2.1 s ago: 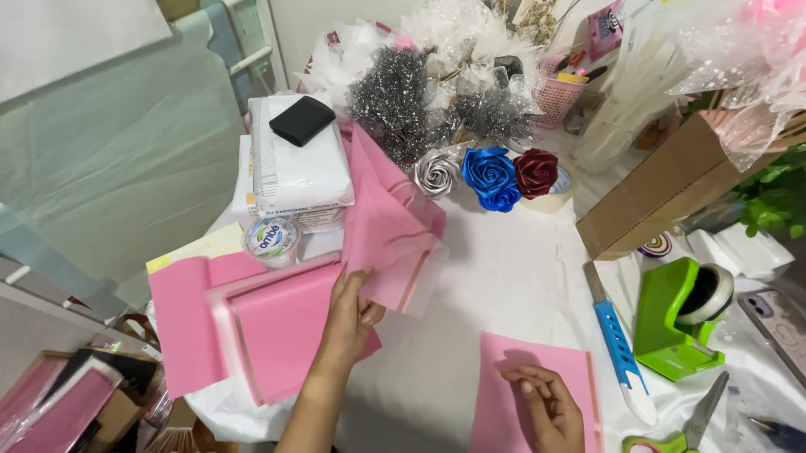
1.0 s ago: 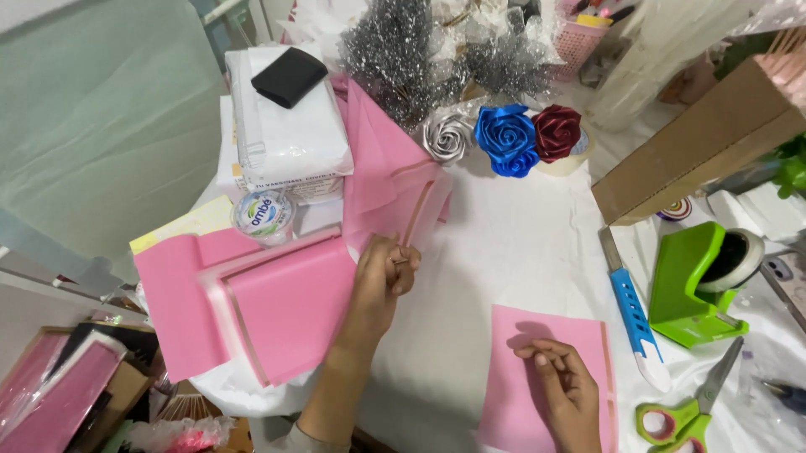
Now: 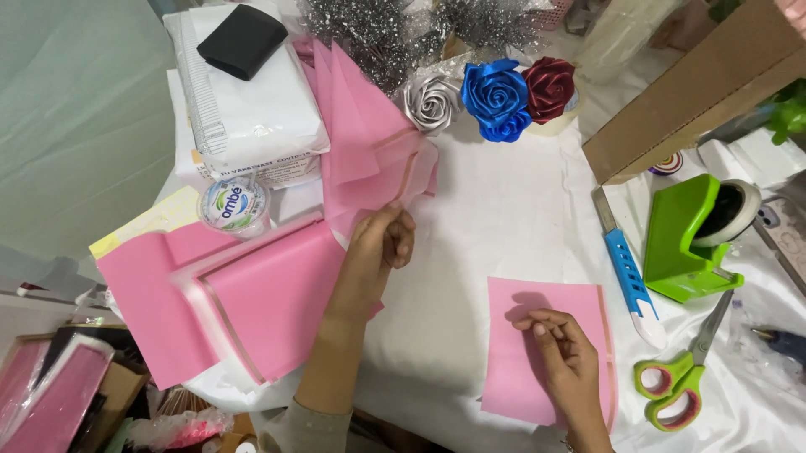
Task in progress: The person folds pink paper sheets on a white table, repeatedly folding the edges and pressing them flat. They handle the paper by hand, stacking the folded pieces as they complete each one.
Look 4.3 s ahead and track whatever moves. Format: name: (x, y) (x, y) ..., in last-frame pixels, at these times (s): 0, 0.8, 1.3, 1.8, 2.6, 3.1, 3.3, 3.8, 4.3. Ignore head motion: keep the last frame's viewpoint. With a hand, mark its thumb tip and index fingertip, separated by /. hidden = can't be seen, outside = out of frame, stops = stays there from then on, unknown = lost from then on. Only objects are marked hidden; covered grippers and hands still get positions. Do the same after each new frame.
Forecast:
pink paper sheet with gold trim: (547, 352) (547, 352) (547, 342) (544, 338) (540, 338) (537, 338) (518, 332) (504, 335) (496, 335)
left hand: (398, 204)/(409, 231) (471, 305)/(474, 320) (520, 368)/(523, 324) (517, 364)/(528, 323) (505, 366)/(508, 305) (497, 361)/(501, 302) (485, 356)/(483, 292) (506, 323)/(502, 277) (482, 286)/(480, 252)
right hand: (537, 327)/(529, 317) (535, 323)/(526, 316) (591, 316)/(595, 293) (567, 314)/(591, 274) (558, 311)/(581, 293) (591, 325)/(593, 297) (574, 327)/(554, 303) (539, 347)/(514, 312) (547, 347)/(516, 315)

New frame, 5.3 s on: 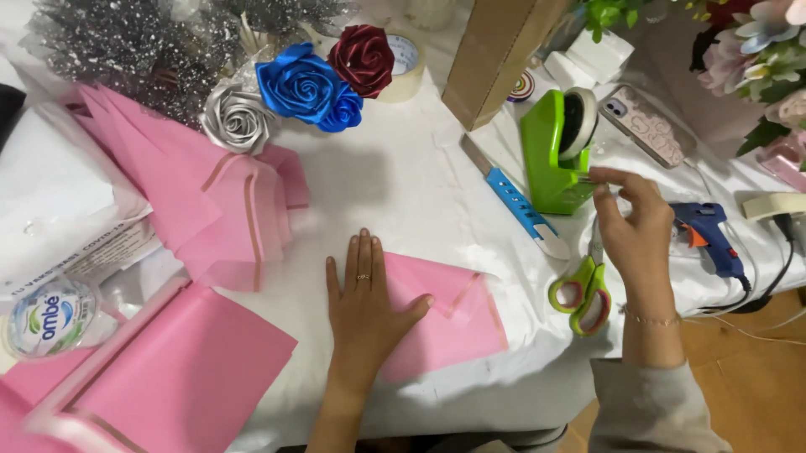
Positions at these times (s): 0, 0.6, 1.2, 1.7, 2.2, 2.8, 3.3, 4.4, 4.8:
pink paper sheet with gold trim: (431, 315) (436, 313) (435, 312) (425, 313) (416, 316) (418, 315) (422, 316) (424, 302) (433, 294)
piece of clear tape: hidden (593, 178) (589, 189) (540, 252) (420, 284) hidden hidden hidden hidden
left hand: (428, 298)/(373, 239) (430, 294)/(376, 236) (433, 294)/(377, 237) (430, 291)/(370, 238) (414, 288)/(368, 240) (397, 273)/(369, 239) (400, 273)/(373, 238) (397, 270)/(373, 239) (385, 274)/(378, 242)
right hand: (601, 192)/(590, 174) (609, 167)/(634, 158) (591, 195)/(615, 192) (554, 242)/(566, 230) (436, 285)/(436, 261) (430, 289)/(429, 261) (425, 292)/(423, 259) (412, 355)/(414, 354) (455, 326)/(465, 346)

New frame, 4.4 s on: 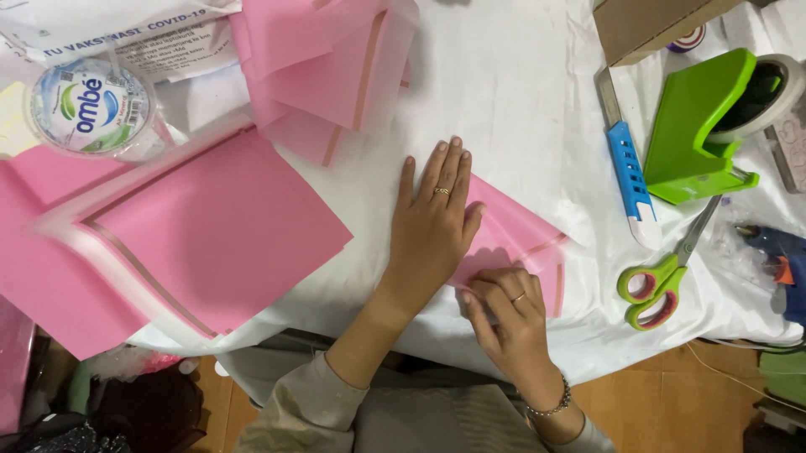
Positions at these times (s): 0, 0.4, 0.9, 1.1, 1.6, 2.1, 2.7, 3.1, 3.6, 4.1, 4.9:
pink paper sheet with gold trim: (501, 242) (509, 236) (514, 235) (512, 235) (514, 243) (524, 248) (529, 245) (529, 244) (527, 241) (521, 239) (512, 231)
piece of clear tape: hidden hidden hidden hidden hidden hidden (741, 172) (722, 179) (722, 179) (647, 211) hidden
left hand: (479, 197)/(468, 153) (467, 197)/(467, 158) (484, 219)/(484, 172) (492, 222)/(496, 180) (507, 236)/(493, 174) (522, 251)/(492, 173) (528, 246)/(492, 171) (529, 242)/(492, 170) (535, 262)/(491, 169) (529, 272)/(485, 169) (534, 261)/(489, 164)
right hand: (468, 291)/(469, 290) (517, 276)/(520, 300) (526, 274)/(516, 280) (526, 278)/(521, 293) (549, 287)/(550, 301) (749, 157)/(733, 165) (765, 176)/(756, 186) (720, 187)/(714, 199) (723, 197)/(723, 201) (662, 209)/(661, 203) (511, 224)/(518, 162)

